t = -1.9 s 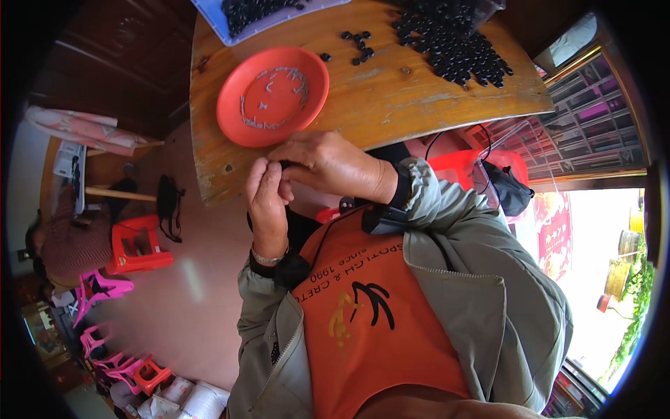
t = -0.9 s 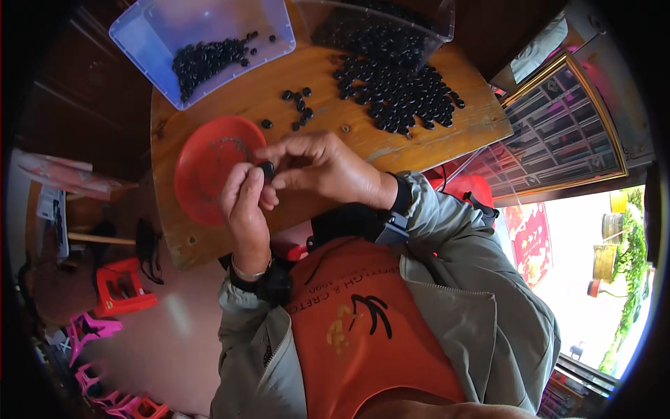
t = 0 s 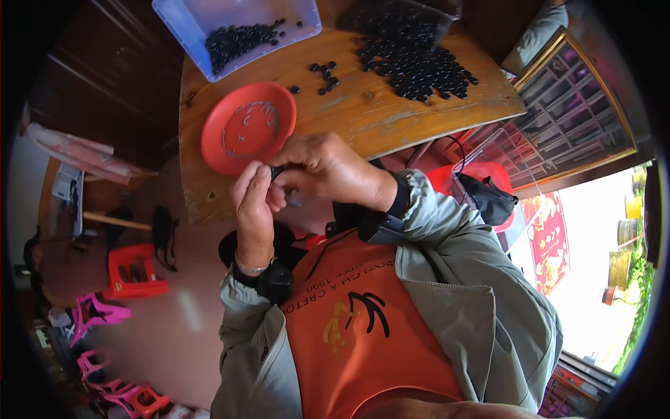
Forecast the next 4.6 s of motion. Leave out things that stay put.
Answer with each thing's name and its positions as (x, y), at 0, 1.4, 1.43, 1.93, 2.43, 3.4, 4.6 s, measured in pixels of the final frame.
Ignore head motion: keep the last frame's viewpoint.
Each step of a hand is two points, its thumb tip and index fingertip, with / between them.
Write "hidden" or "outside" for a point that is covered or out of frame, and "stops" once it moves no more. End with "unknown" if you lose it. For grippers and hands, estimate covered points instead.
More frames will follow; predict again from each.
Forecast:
handful of small black plastic parts: hidden hidden hidden hidden (258, 36) (299, 68) (299, 68)
left hand: (261, 164)/(275, 176) (231, 173)/(242, 178) (232, 173)/(242, 178) (240, 177)/(247, 181) (245, 182)/(247, 182) (247, 173)/(245, 163) (234, 173)/(230, 168)
right hand: (284, 180)/(274, 165) (318, 66)/(319, 61) (315, 62)/(314, 57) (260, 37)/(257, 32) (263, 31)/(260, 28) (302, 55)/(300, 53) (293, 69)/(295, 66)

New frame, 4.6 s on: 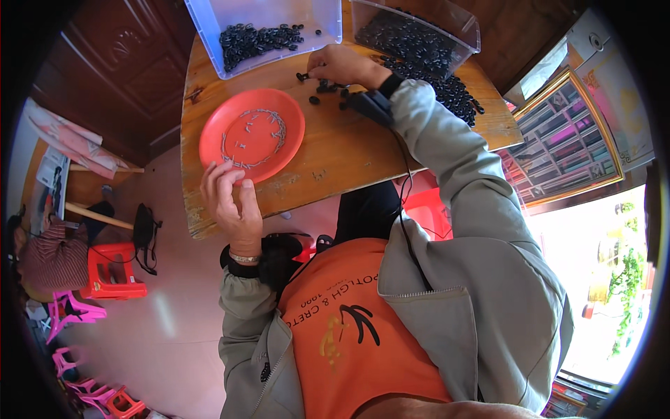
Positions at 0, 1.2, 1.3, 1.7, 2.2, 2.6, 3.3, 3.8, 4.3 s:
black oval plastic base: (301, 76) (271, 184) (269, 186) (259, 188) (256, 199) (238, 198) (232, 200) (248, 194) (263, 188)
small metal pin: hidden hidden hidden hidden hidden hidden hidden (257, 153) (266, 184)
left hand: (244, 181)/(240, 176) (271, 189)/(271, 191) (270, 190)/(272, 193) (260, 193)/(265, 195) (250, 198)/(262, 203) (236, 202)/(244, 203) (230, 206)/(237, 205) (247, 198)/(252, 199) (264, 193)/(264, 196)
right hand: (310, 78)/(311, 75) (272, 180)/(273, 177) (270, 182)/(270, 178) (270, 189)/(270, 184) (272, 203)/(259, 191) (242, 127)/(236, 126) (240, 143)/(239, 139) (264, 151)/(258, 154) (271, 179)/(266, 184)

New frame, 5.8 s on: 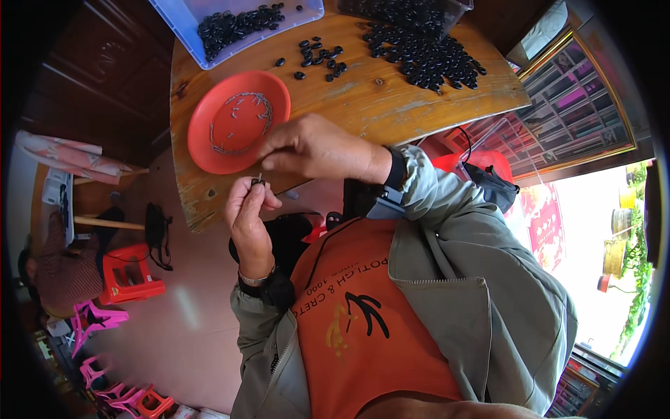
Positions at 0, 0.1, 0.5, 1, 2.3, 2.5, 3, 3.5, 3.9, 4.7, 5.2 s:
black oval plastic base: (258, 182) (256, 184) (255, 180) hidden (247, 183) (243, 186) (245, 188) (244, 184) (256, 184) stops
small metal pin: (261, 175) (259, 177) (258, 174) hidden (247, 177) (244, 179) (245, 181) (244, 177) (257, 177) hidden hidden
black oval plastic cap: (299, 75) (299, 75) (299, 75) (299, 75) (269, 170) (260, 172) (255, 174) (256, 170) (254, 167) (254, 178) (258, 180)
right hand: (274, 163)/(269, 155) (281, 143)/(277, 134) (320, 63)/(320, 61) (305, 75)/(303, 69) (267, 161)/(263, 169) (267, 163)/(256, 166) (262, 170)/(254, 169) (266, 169)/(261, 166) (265, 165)/(261, 161) (266, 183)/(258, 175) (269, 189)/(260, 174)

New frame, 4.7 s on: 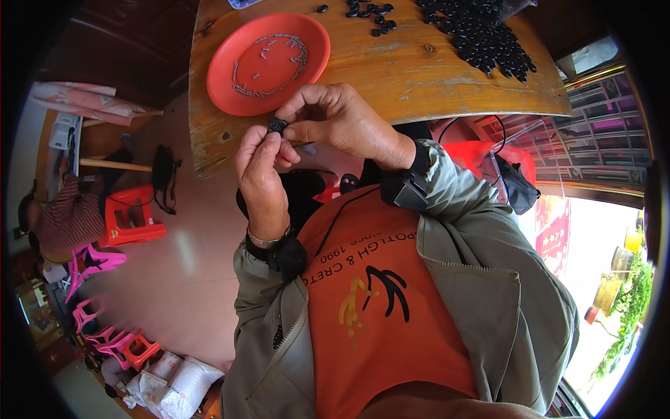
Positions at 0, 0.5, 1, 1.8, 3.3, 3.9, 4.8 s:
black oval plastic cap: (277, 124) (281, 126) (286, 125) (290, 132) hidden hidden hidden
left hand: (271, 133)/(282, 136) (269, 132)/(284, 133) (276, 129)/(292, 135) (281, 133)/(293, 145) (273, 134)/(291, 134) (281, 133)/(297, 137) (286, 129)/(301, 133)
right hand: (289, 131)/(281, 121) (291, 138)/(284, 121) (294, 139)/(289, 116) (298, 153)/(289, 127) unknown

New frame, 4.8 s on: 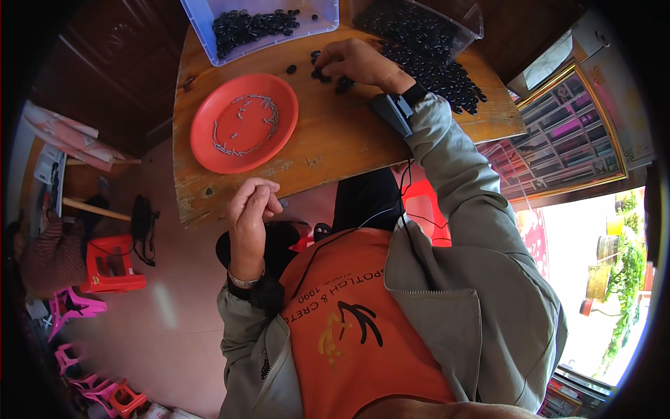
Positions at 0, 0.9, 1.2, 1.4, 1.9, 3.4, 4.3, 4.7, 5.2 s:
black oval plastic piece: (317, 72) (276, 163) (266, 166) (265, 167) (267, 165) (241, 173) stops
left hand: (263, 186)/(276, 189) (272, 165)/(286, 164) (258, 169)/(278, 168) (255, 168)/(275, 170) (260, 168)/(277, 177) (236, 175)/(248, 183) stops
right hand: (327, 73)/(320, 65) (309, 116)/(302, 110) (323, 99)/(321, 93) (312, 107)/(307, 100) (276, 171)/(272, 164) (246, 97)/(243, 92) (259, 110)/(256, 104) (266, 144)/(263, 142) (260, 141)/(258, 137)

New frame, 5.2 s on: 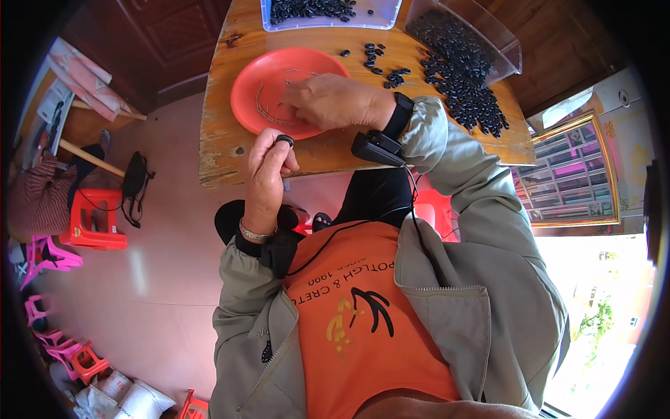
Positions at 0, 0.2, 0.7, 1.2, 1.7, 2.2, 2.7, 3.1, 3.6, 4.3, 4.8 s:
black oval plastic piece: (285, 139) (285, 141) (285, 142) (285, 142) (284, 142) (284, 145) (282, 146) (282, 145) (282, 145) (283, 142) (308, 154)
small metal pin: hidden hidden hidden hidden hidden hidden hidden hidden hidden (302, 72) (331, 110)
left hand: (281, 143)/(290, 151) (282, 143)/(288, 152) (280, 145)/(290, 153) (284, 144)/(288, 153) (282, 144)/(287, 152) (281, 148)/(288, 154) (281, 149)/(288, 154) (279, 149)/(286, 154) (280, 148)/(285, 153) (279, 145)/(287, 153) (310, 157)/(310, 161)
right hand: (302, 114)/(300, 109) (301, 105)/(295, 102) (299, 120)/(296, 114) (299, 116)/(299, 109) (299, 105)/(305, 97) (311, 88)/(305, 84) (298, 102)/(300, 101) (298, 92)/(294, 90) (302, 90)/(303, 90) (306, 78)/(304, 76) (342, 115)/(333, 112)

